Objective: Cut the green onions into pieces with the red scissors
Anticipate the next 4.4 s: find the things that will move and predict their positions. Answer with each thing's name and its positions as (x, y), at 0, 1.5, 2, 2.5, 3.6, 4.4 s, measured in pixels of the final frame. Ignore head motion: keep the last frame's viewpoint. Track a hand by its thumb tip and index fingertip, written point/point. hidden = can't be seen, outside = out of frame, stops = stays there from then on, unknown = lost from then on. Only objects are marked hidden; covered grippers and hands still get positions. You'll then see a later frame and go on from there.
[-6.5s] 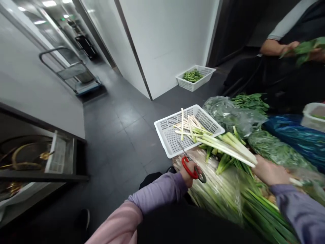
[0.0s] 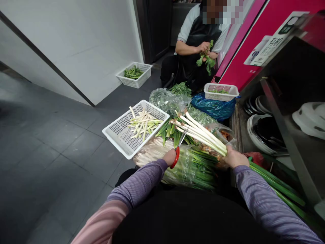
red-handled scissors: (178, 147) (180, 147) (178, 148) (177, 150) hidden (170, 144)
right hand: (222, 154)/(226, 151) (223, 156)/(227, 153) (223, 158)/(226, 154) (228, 159)/(232, 155) stops

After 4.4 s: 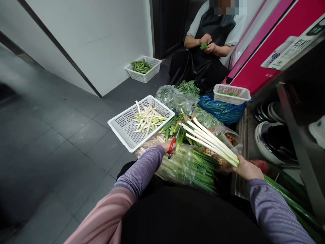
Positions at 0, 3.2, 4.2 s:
red-handled scissors: (173, 142) (183, 136) hidden
bunch of green onions: (236, 161) (201, 118) (199, 162)
left hand: (178, 148)/(177, 147) (197, 153)/(202, 144) unknown
right hand: (232, 164)/(235, 161) (198, 111)/(186, 115) (189, 205)/(192, 188)

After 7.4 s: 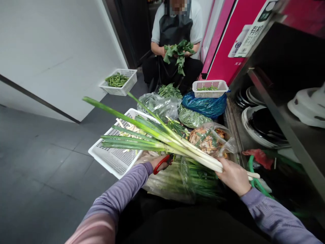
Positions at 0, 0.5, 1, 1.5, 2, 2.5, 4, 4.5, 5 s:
red-handled scissors: (168, 160) (166, 166) (172, 165) (178, 164) (177, 165) (175, 163) (164, 183) (139, 178) (137, 179)
bunch of green onions: (180, 146) (192, 146) (199, 142) (224, 151) (232, 158) (231, 165) (231, 157) (130, 141) (120, 144)
left hand: (169, 167)/(172, 162) (167, 172)/(167, 171) unknown
right hand: (219, 166)/(216, 160) (222, 162)/(221, 157) (224, 162)/(225, 158) (240, 160)/(241, 158) (240, 161)/(240, 159) (235, 163)/(231, 158) (233, 160)/(234, 160) (149, 137)/(146, 134) (191, 155)/(192, 156)

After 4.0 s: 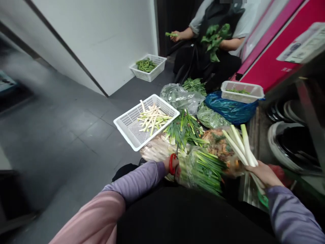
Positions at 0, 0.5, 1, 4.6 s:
red-handled scissors: (175, 161) (157, 149) (155, 150) (169, 165)
bunch of green onions: (247, 157) (155, 118) (146, 118) hidden
left hand: (179, 165)/(181, 168) (163, 156)/(161, 155) (160, 154)/(161, 153) (172, 162)/(175, 161)
right hand: (245, 164)/(246, 164) (169, 122)/(166, 119) (201, 150)/(202, 151) unknown

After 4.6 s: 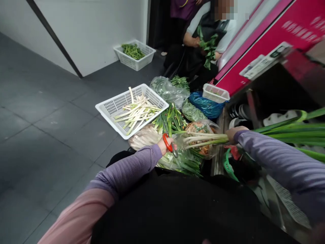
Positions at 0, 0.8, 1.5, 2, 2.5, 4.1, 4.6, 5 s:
red-handled scissors: (170, 144) (171, 138) (172, 133) (169, 133) (172, 132) (168, 135) (167, 135) hidden
bunch of green onions: hidden (226, 120) (223, 131) (219, 139) (226, 131) (218, 137) (220, 140) (219, 142)

